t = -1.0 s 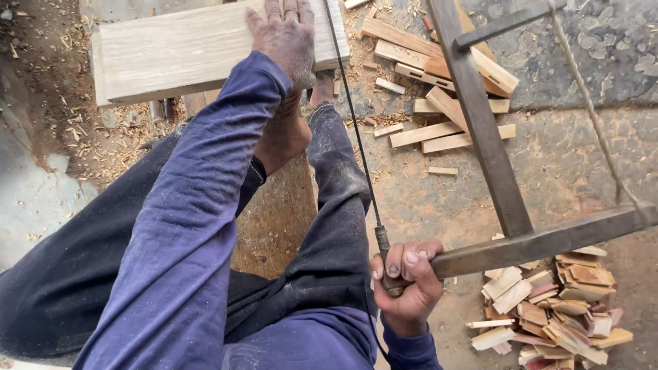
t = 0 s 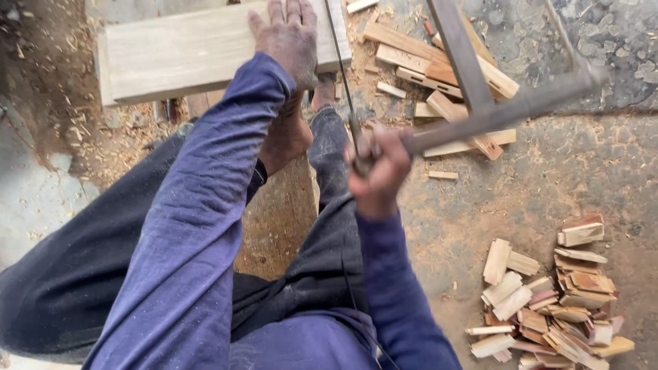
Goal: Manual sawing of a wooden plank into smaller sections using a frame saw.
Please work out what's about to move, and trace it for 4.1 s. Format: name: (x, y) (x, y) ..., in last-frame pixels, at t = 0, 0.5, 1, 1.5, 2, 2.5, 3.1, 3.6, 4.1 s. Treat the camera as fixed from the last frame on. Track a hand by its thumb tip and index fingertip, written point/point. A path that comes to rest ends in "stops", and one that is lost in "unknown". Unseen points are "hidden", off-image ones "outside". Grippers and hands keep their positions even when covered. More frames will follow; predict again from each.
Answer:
wooden frame saw: (463, 62) (461, 54) (462, 74) (483, 131) (459, 28) (473, 92) (460, 44) (481, 121) (472, 67)
right hand: (384, 138)/(394, 153) (381, 122)/(389, 141) (380, 141)/(389, 157) (405, 222)/(417, 234) (373, 69)/(383, 81) (398, 169)/(408, 184) (382, 94)/(390, 109) (405, 212)/(416, 217) (387, 141)/(398, 155)

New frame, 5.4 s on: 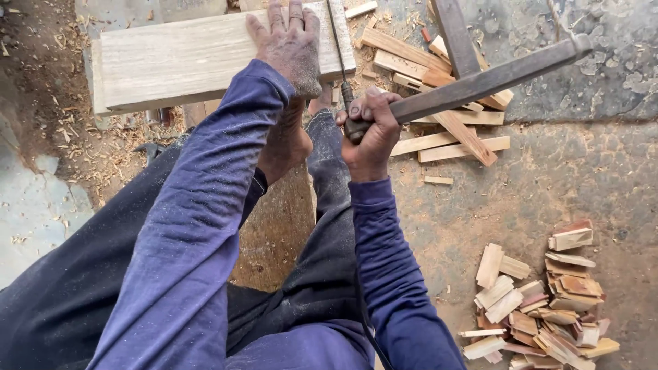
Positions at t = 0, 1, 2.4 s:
wooden frame saw: (459, 43) (466, 39) (464, 80)
right hand: (379, 89)/(384, 101) (373, 98)/(383, 114) (380, 152)/(393, 168)

